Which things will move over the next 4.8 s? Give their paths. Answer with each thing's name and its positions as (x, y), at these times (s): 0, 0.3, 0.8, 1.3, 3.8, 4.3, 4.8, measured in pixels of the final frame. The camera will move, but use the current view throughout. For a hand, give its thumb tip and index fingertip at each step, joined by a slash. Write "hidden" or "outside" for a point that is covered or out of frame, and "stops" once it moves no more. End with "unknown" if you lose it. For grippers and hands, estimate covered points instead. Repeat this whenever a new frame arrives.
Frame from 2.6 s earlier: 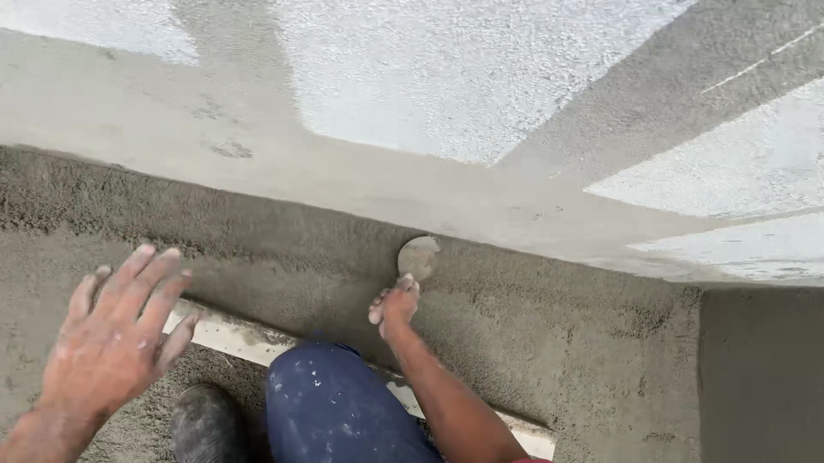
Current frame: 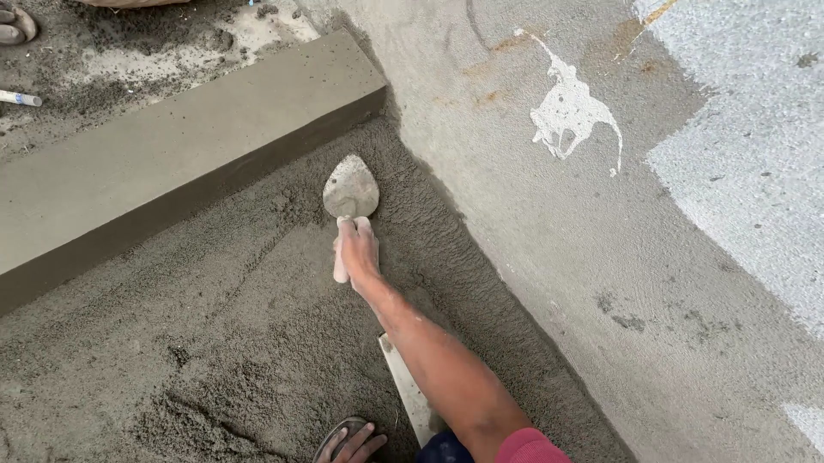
pointed metal trowel: (350, 199) (382, 213) (404, 281) (473, 307) (381, 174) (449, 278) (578, 455)
left hand: (374, 462)/(379, 447) outside outside outside unknown
right hand: (343, 218)/(343, 224) (360, 228)/(361, 238) (387, 317)/(394, 318) (456, 351)/(465, 348) (352, 192)/(356, 197) (423, 297)/(424, 302) outside

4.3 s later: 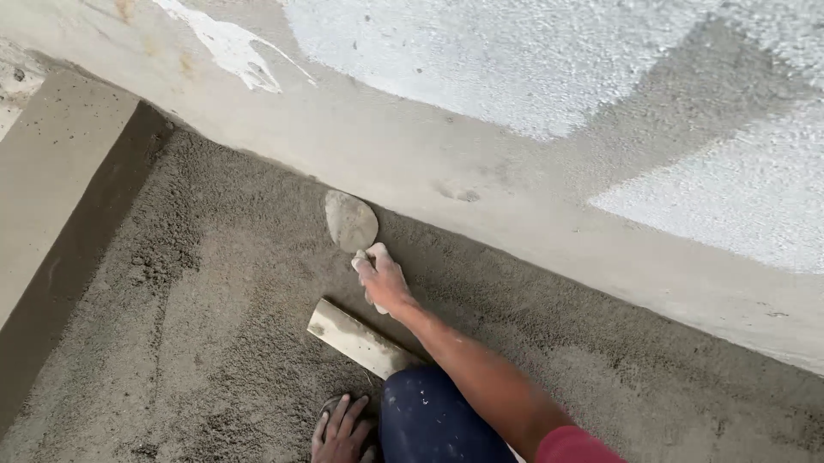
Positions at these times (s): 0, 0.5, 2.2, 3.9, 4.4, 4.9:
pointed metal trowel: (355, 231) (568, 308) hidden outside stops
long white screed bar: (373, 349) (373, 349) (443, 344) (456, 246) (554, 255) (585, 262)
left hand: (371, 449)/(371, 426) (360, 438)/(363, 408) (431, 327)/(446, 311) (332, 210)/(359, 194) unknown
right hand: (357, 258)/(365, 261) (569, 335)/(567, 336) unknown

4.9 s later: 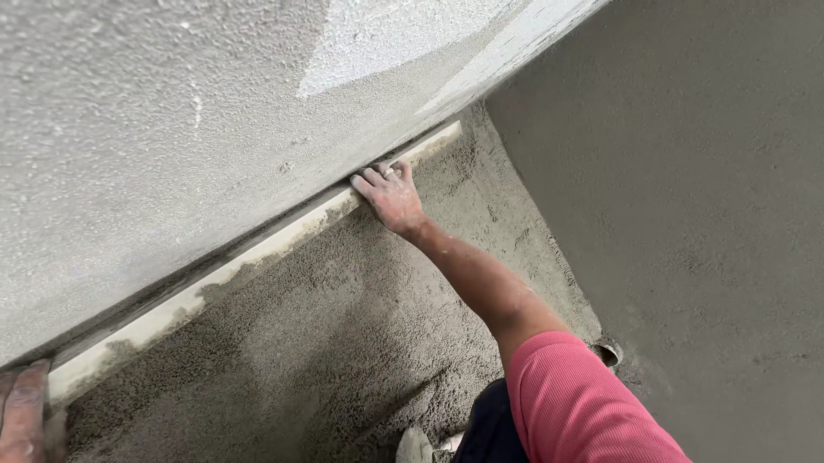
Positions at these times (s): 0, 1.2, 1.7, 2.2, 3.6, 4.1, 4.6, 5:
long white screed bar: (283, 239) (314, 273) (365, 321) (315, 195) (348, 289) (365, 285) (331, 184) (329, 186)
left hand: (54, 422)/(42, 386) (157, 410)/(136, 370) unknown
right hand: (375, 192)/(356, 180) (397, 218)/(388, 210) (407, 295)/(390, 282) (369, 169)/(361, 150) (386, 267)/(377, 254) (394, 278)/(378, 265) (383, 160)/(371, 138) (389, 158)/(372, 140)

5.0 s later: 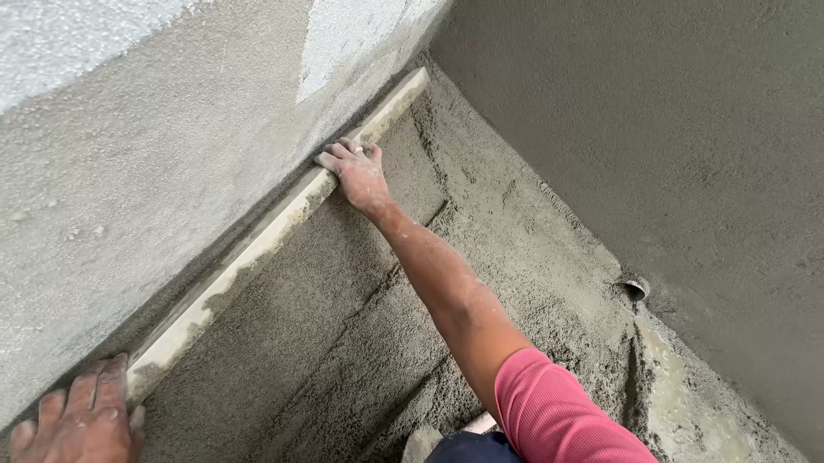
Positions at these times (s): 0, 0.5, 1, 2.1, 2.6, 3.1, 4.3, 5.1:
long white screed bar: (277, 229) (291, 259) (209, 335) (17, 460) outside outside outside outside
left hand: (138, 424)/(107, 363) (130, 447)/(101, 394) outside outside outside outside outside outside
right hand: (342, 173)/(317, 158) (354, 201)/(341, 199) (319, 253)/(287, 237) (184, 362)/(143, 324) (201, 387)/(155, 360) (307, 383)/(272, 359) (235, 361)/(193, 334) (312, 433)/(279, 405)

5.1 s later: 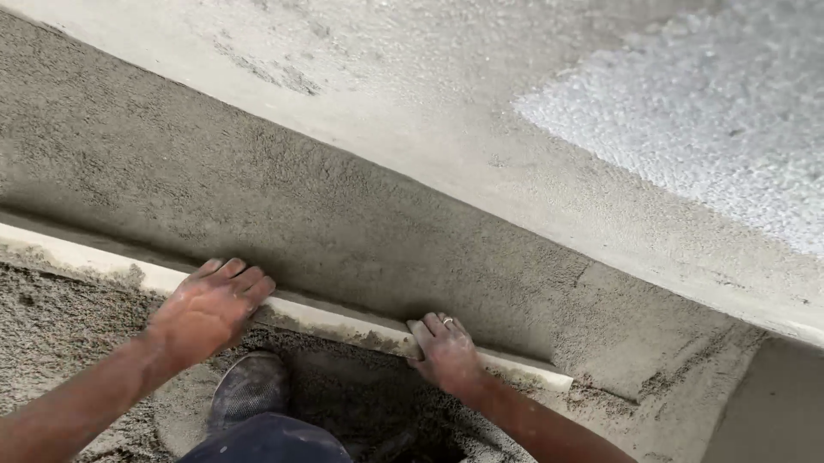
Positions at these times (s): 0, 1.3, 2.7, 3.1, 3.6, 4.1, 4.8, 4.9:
pointed metal trowel: hidden outside (518, 428) (489, 386) outside (449, 378) (377, 455) (388, 437)
long white screed bar: (277, 311) (372, 329) (345, 293) (350, 297) (339, 310) (355, 305) (379, 297) (386, 303)
left hand: (238, 318)/(273, 280) (290, 325)/(300, 293) (296, 305)/(310, 271) (294, 307)/(316, 272) (298, 318)/(324, 287) (304, 320)/(328, 285) (315, 301)/(327, 269) (310, 305)/(323, 271)
right hand: (414, 353)/(418, 314) (467, 378)/(482, 343) (523, 454)/(522, 462) (507, 427)/(523, 427) outside/(451, 462) (471, 391)/(479, 400) outside outside

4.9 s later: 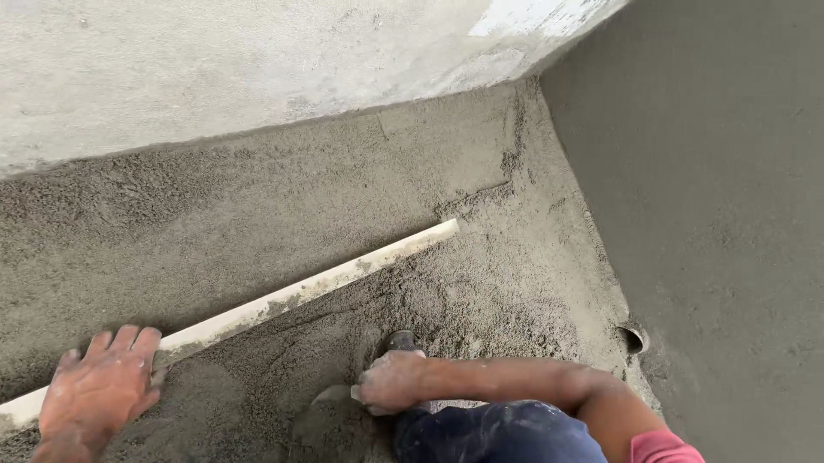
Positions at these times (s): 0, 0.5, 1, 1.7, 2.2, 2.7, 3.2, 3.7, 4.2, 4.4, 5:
pointed metal trowel: (332, 404) outside (286, 238) (151, 212) outside (111, 240) (340, 164) (380, 152) (199, 208) (164, 252) (386, 349)
long white screed bar: (238, 319) (200, 354) (175, 369) (211, 348) (254, 332) (177, 375) (222, 351) (235, 347) (189, 362) (181, 362) (171, 351)
left hand: (160, 382)/(148, 347) (161, 398)/(153, 363) (139, 420)/(129, 371) (161, 412)/(148, 362) (194, 366)/(190, 350) (149, 414)/(149, 375) (148, 413)/(137, 384) (140, 419)/(133, 387) (127, 412)/(123, 384) (125, 403)/(119, 381) (132, 405)/(119, 370)
right hand: (371, 405)/(375, 393) (388, 444)/(372, 425) (311, 253)/(320, 261) (139, 235)/(148, 230) outside (136, 265)/(160, 253) (360, 184)/(376, 184) (384, 163)/(377, 175) (199, 228)/(198, 235) (190, 279)/(205, 280) (417, 350)/(427, 346)

